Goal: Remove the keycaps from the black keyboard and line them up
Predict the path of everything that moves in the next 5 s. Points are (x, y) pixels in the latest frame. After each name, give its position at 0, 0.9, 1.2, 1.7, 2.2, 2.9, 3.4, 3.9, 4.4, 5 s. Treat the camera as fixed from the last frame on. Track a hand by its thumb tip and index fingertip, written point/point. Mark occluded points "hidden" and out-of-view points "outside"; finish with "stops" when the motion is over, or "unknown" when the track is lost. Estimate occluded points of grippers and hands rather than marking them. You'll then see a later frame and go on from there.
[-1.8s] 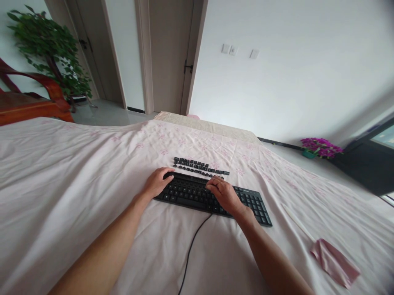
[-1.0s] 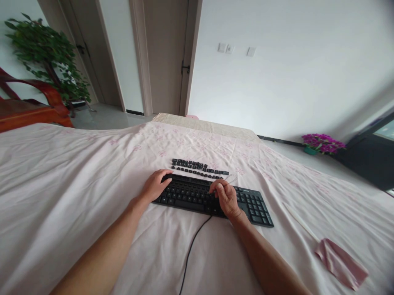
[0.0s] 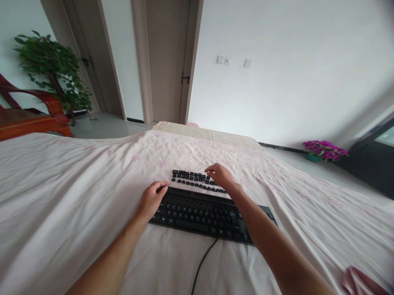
thin metal keycap puller: hidden hidden hidden hidden hidden (202, 178) (191, 184) (196, 194) (198, 197) (213, 185)
left hand: (166, 187)/(169, 184) (166, 188)/(170, 185) (166, 188)/(170, 185) (166, 188)/(170, 186) (166, 188)/(170, 186) (166, 188)/(170, 185) (183, 182)/(188, 179) (193, 200)/(194, 190) (195, 200)/(195, 190) (186, 191)/(188, 186)
right hand: (209, 173)/(206, 172) (202, 177)/(202, 174) (209, 170)/(210, 171) (204, 174)/(203, 174) (202, 174)/(202, 175) (203, 172)/(203, 173) (191, 182)/(190, 183) (195, 197)/(194, 200) (199, 197)/(197, 202) (210, 186)/(209, 186)

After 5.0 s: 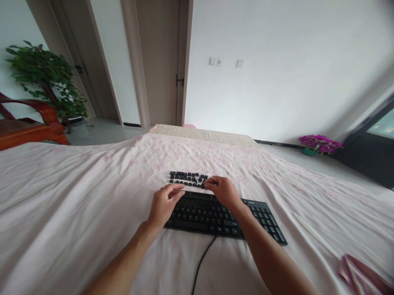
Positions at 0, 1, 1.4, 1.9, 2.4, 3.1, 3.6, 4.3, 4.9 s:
thin metal keycap puller: (209, 184) hidden hidden hidden hidden hidden hidden hidden (229, 184)
left hand: (183, 191)/(184, 186) (161, 184)/(164, 183) stops
right hand: (206, 185)/(206, 185) (208, 173)/(207, 172) (201, 178)/(199, 178) (202, 180)/(202, 178) (198, 181)/(197, 177) (200, 178)/(201, 177) (196, 173)/(197, 174) (198, 173)/(198, 173) (224, 175)/(222, 181)

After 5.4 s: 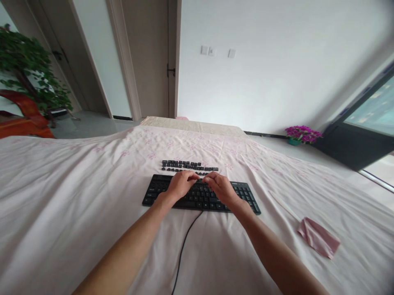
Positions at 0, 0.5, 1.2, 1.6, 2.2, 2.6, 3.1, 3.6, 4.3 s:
thin metal keycap puller: (204, 179) (205, 178) (210, 177) (210, 179) (212, 183) (204, 175) (201, 181) hidden hidden
black keycap: hidden hidden hidden hidden (205, 186) (198, 176) (198, 181) (206, 163) (203, 164)
left hand: (197, 180)/(200, 179) (196, 185)/(200, 185) (197, 188)/(202, 186) (203, 190)/(202, 187) (202, 190)/(204, 185) (198, 183)/(199, 173) (198, 184)/(198, 171) (197, 184)/(200, 177) (197, 184)/(201, 180)
right hand: (206, 178)/(204, 182) (200, 180)/(200, 186) (205, 178)/(203, 184) (205, 180)/(203, 186) (212, 180)/(207, 185) (208, 177)/(201, 174) (202, 183)/(199, 181) (208, 163)/(208, 162) (205, 163)/(206, 163)

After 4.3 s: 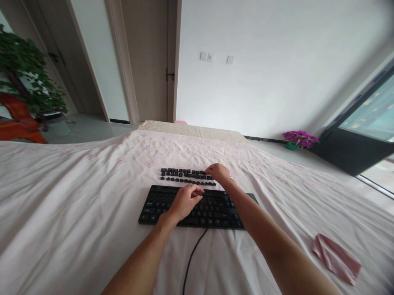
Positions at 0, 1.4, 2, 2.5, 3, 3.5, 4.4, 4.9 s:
thin metal keycap puller: hidden (211, 201) hidden hidden (226, 198) (217, 190) hidden hidden
black keycap: hidden hidden hidden hidden (219, 206) (208, 193) (213, 176) (210, 172)
left hand: (200, 197)/(204, 193) (208, 206)/(208, 203) (213, 204)/(210, 204) (215, 201)/(211, 207) (211, 206)/(213, 201) (205, 198)/(206, 190) (204, 198)/(207, 189) (204, 198)/(210, 195)
right hand: (207, 171)/(208, 172) (207, 197)/(206, 201) (213, 195)/(211, 204) (215, 199)/(213, 207) (223, 194)/(217, 205) (224, 193)/(214, 188) (216, 176)/(215, 175) (212, 172)/(211, 171)

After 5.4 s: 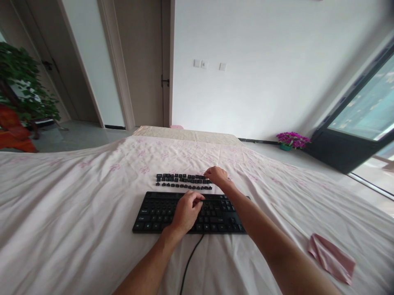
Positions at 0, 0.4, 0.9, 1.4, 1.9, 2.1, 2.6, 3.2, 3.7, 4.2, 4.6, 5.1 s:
thin metal keycap puller: hidden hidden (226, 185) (213, 202) hidden hidden hidden hidden (215, 199) (210, 193) (212, 185) (215, 176)
black keycap: hidden hidden hidden hidden hidden hidden hidden (213, 207) (208, 199) (207, 196) (209, 177) (208, 176)
left hand: (200, 202)/(205, 201) (199, 202)/(205, 200) (204, 207)/(207, 198) (205, 211)/(209, 203) (213, 212)/(211, 205) (212, 211)/(210, 208) (214, 206)/(210, 210) (213, 207)/(213, 206) (208, 206)/(207, 193) (207, 204)/(204, 191) (206, 203)/(207, 193) (205, 203)/(208, 195)
right hand: (206, 175)/(206, 175) (208, 172)/(209, 175) (219, 186)/(216, 191) (210, 200)/(210, 202) (213, 199)/(212, 205) (212, 202)/(211, 207) (217, 197)/(214, 209) (219, 205)/(214, 210) (219, 197)/(213, 198) (211, 201)/(210, 202) (213, 175)/(212, 176) (211, 176)/(209, 175)

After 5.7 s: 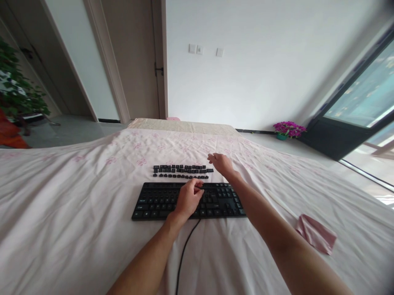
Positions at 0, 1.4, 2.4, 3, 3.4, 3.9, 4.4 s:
thin metal keycap puller: (214, 157) (210, 196) hidden hidden (222, 186) (223, 190) (229, 182)
left hand: (202, 190)/(204, 184) (204, 197)/(209, 192) (213, 197)/(211, 198) (212, 197)/(212, 195) (217, 203)/(213, 197) (216, 199)/(212, 195) (211, 197)/(211, 189)
right hand: (210, 155)/(209, 162) (213, 198)/(209, 198) (215, 201)/(208, 200) (214, 195)/(210, 201) (221, 178)/(220, 195) (217, 185)/(218, 200) (225, 176)/(223, 193)

